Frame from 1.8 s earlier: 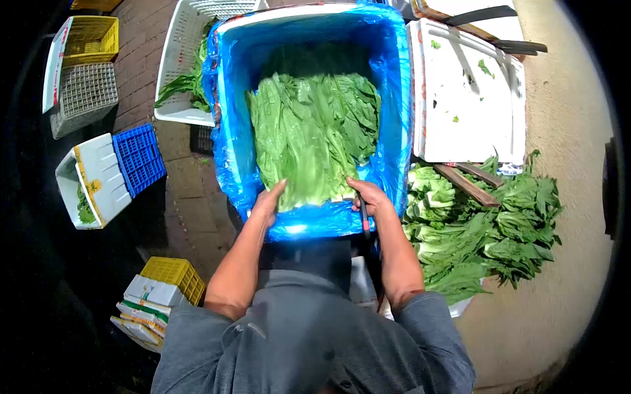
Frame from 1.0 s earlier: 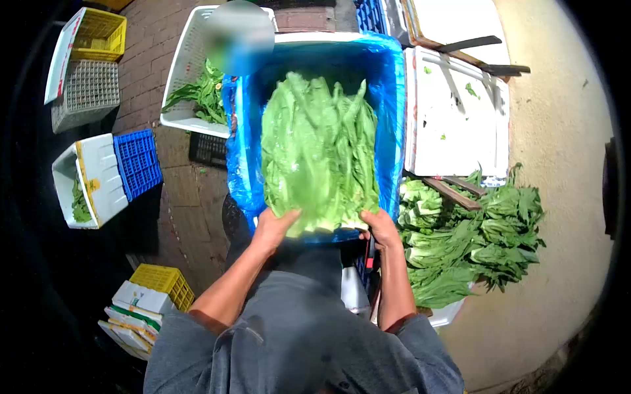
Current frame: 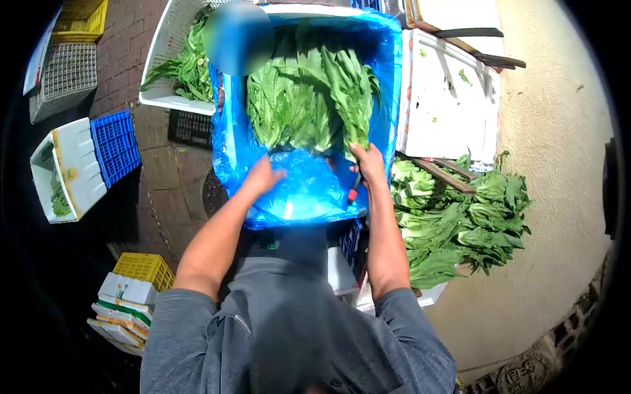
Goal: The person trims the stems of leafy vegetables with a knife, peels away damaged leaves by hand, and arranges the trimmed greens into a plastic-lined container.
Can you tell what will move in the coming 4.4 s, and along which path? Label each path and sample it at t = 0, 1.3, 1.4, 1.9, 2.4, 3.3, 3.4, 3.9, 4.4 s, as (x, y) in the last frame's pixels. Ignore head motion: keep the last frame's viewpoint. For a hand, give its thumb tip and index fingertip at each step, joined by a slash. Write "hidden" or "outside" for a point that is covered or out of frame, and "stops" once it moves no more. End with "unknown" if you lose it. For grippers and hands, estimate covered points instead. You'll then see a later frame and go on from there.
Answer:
head of long-leaf lettuce: (350, 97) (114, 129) (112, 133) (117, 137) (116, 141) (112, 145) (113, 145) (123, 149) (119, 154)
left hand: (283, 174)/(269, 156) (114, 119)/(146, 104) (114, 119)/(148, 105) (122, 121)/(151, 110) (123, 123)/(149, 113) (119, 130)/(143, 123) (120, 129)/(144, 122) (137, 131)/(158, 133) (137, 136)/(155, 138)
right hand: (351, 146)/(355, 144) (143, 176)/(153, 125) (140, 174)/(146, 120) (153, 173)/(144, 121) (143, 170)/(129, 134) (131, 174)/(119, 136) (133, 178)/(120, 135) (146, 191)/(131, 153) (139, 184)/(127, 167)

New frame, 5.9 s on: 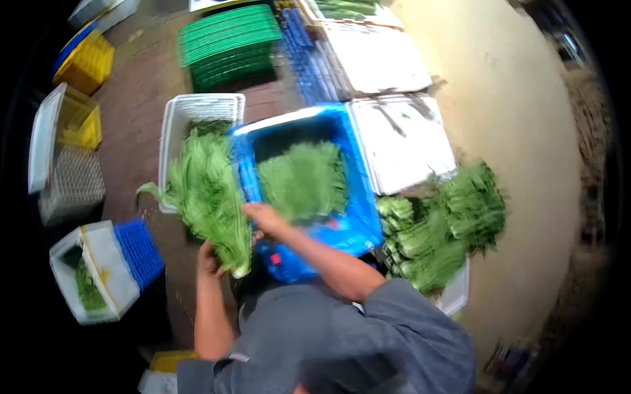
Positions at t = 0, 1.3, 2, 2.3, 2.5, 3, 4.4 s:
black knife with red-tipped handle: (270, 251) (468, 255) (463, 249) (485, 251) (484, 246) (384, 281) hidden
head of long-leaf lettuce: (210, 202) (496, 231) (488, 220) (482, 227) stops
head of long-leaf lettuce: hidden hidden hidden hidden (321, 182) (322, 178) (190, 198)
left hand: (207, 239)/(226, 222) (326, 238)/(314, 238) (334, 233)/(323, 233) (309, 227)/(301, 230) (292, 220)/(286, 222) (328, 203)/(319, 204) (197, 198)/(216, 191)
right hand: (242, 206)/(240, 213) (481, 239)/(480, 240) (475, 232)/(478, 235) (499, 242)/(494, 244) (499, 232)/(495, 229) (388, 257)/(376, 257) (234, 225)/(232, 198)

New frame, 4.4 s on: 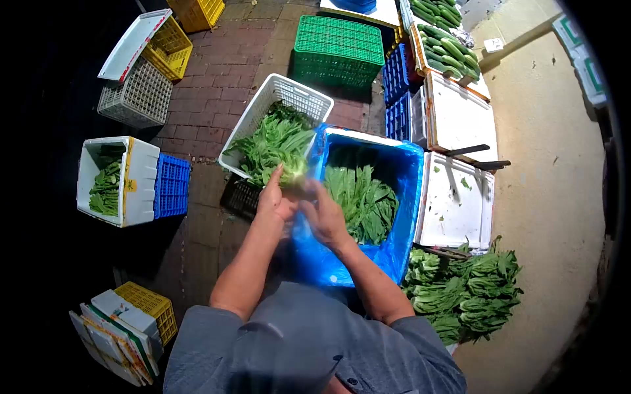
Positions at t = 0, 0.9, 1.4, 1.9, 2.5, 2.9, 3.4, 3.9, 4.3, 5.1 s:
black knife with red-tipped handle: hidden hidden (303, 190) (301, 203) (298, 216) (297, 226) (291, 228) (293, 232) hidden hidden
head of long-leaf lettuce: (273, 160) (272, 161) (251, 164) (229, 168) (246, 164) (270, 176) (277, 177) (282, 176) (279, 184) (436, 256)
left hand: (279, 163)/(296, 168) (271, 164)/(285, 166) (250, 166)/(261, 166) (243, 175)/(248, 174) (256, 175)/(262, 175) (271, 184)/(273, 201) (266, 183)/(271, 189) (270, 178)/(272, 179) (279, 181)/(284, 182) (429, 277)/(424, 269)
right hand: (304, 202)/(313, 179) (285, 187)/(289, 165) (282, 150)/(280, 146) (275, 170)/(277, 173) (270, 187)/(276, 181) (285, 192)/(289, 192) (293, 191)/(291, 196) (297, 198)/(293, 200) (305, 234)/(310, 221) (422, 277)/(424, 266)

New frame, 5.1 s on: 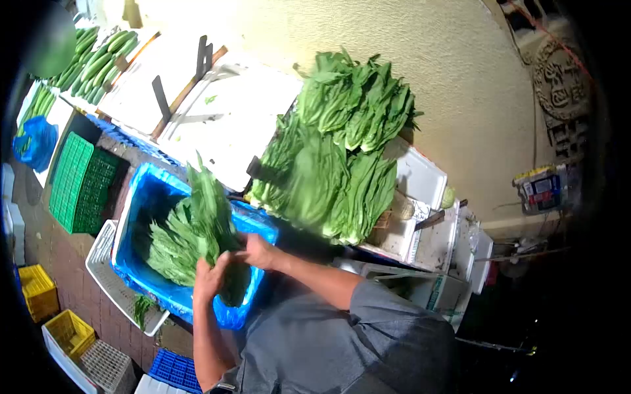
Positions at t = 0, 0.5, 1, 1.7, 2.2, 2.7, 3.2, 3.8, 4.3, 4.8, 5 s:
black knife with red-tipped handle: hidden hidden (370, 117) (354, 115) (327, 221) (227, 277) (226, 276) (227, 297) (230, 320) hidden hidden
head of long-leaf lettuce: (212, 227) (349, 112) (360, 90) (331, 88) (338, 92) stops
head of long-leaf lettuce: hidden hidden hidden hidden (191, 241) (191, 241) (187, 238) (156, 275) (143, 335) (149, 338) (149, 339)
left hand: (226, 254)/(222, 248) (385, 156)/(364, 118) (231, 268)/(217, 265) (212, 319)/(212, 320) (204, 282)/(203, 283) (246, 315)/(238, 309) (196, 326)/(193, 323) (155, 294)/(160, 282) (130, 351)/(130, 335) (135, 353)/(133, 336) (135, 354)/(133, 337)
right hand: (228, 256)/(224, 241) (356, 161)/(343, 154) (376, 86)/(374, 91) (341, 85)/(347, 96) (307, 184)/(301, 193) (210, 258)/(213, 259) (207, 255)/(209, 258) (200, 305)/(196, 291) (208, 309)/(215, 314) (157, 355)/(137, 337) (150, 361)/(126, 344)

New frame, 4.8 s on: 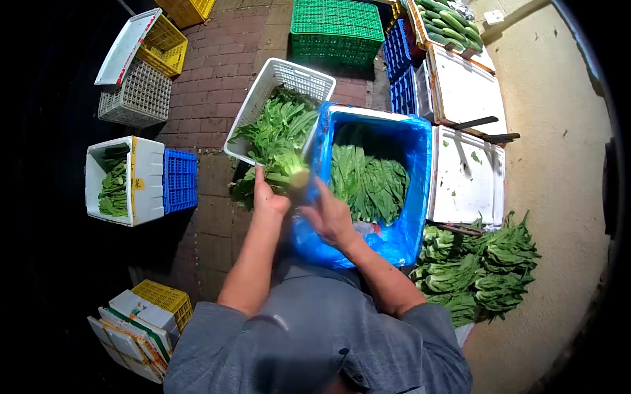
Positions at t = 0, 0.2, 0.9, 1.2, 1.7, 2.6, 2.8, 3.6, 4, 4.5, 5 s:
head of long-leaf lettuce: (274, 173) (272, 173) (267, 177) (257, 172) (230, 162) (249, 152) (301, 145) (488, 276) (470, 242) stops
left hand: (257, 162)/(280, 156) (255, 162)/(278, 156) (249, 168)/(272, 160) (237, 167)/(258, 157) (225, 155)/(246, 153) (262, 181)/(269, 176) (307, 195)/(313, 191) (471, 279)/(471, 251) (436, 257)/(430, 241) (476, 237)/(476, 232) (456, 236)/(454, 225)
right hand: (306, 210)/(319, 180) (289, 200)/(304, 165) (296, 181)/(286, 168) (287, 168)/(279, 152) (269, 169)/(266, 155) (300, 172)/(303, 166) (330, 195)/(335, 190) (463, 291)/(462, 284) (463, 252)/(457, 255) (459, 253)/(453, 255) (463, 257)/(456, 258)

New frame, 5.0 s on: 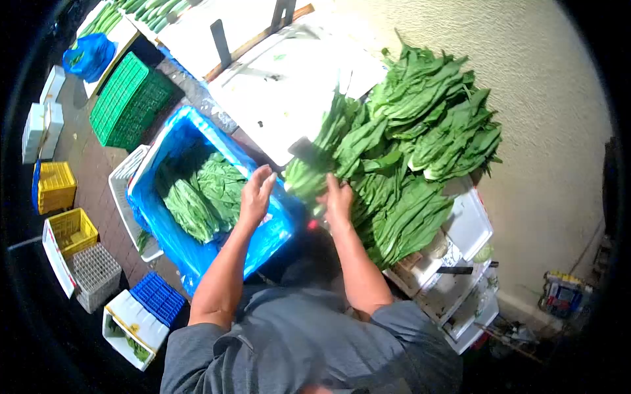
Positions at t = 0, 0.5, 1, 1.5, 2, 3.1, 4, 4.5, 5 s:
black knife with red-tipped handle: (317, 214) (288, 265) (222, 250) (219, 253) (201, 272) hidden (120, 272) (132, 268) (148, 282)
head of long-leaf lettuce: (323, 156) (282, 175) stops
head of long-leaf lettuce: (191, 210) (191, 210) (194, 206) (190, 204) (157, 213) (122, 258) (124, 271) (125, 272) (129, 261)
left hand: (273, 179)/(265, 168) (203, 234)/(200, 233) (198, 225)/(197, 232) (197, 216)/(206, 221) (147, 245)/(157, 231) (106, 270)/(112, 256) (108, 284)/(114, 272) (108, 281)/(117, 273) (120, 280)/(126, 280)
right hand: (330, 175)/(329, 182) (283, 231)/(283, 229) (216, 226)/(216, 226) (205, 223)/(211, 224) (188, 247)/(191, 249) (113, 279)/(103, 257) (98, 263)/(108, 259) (109, 269)/(119, 254) (125, 269)/(130, 256)

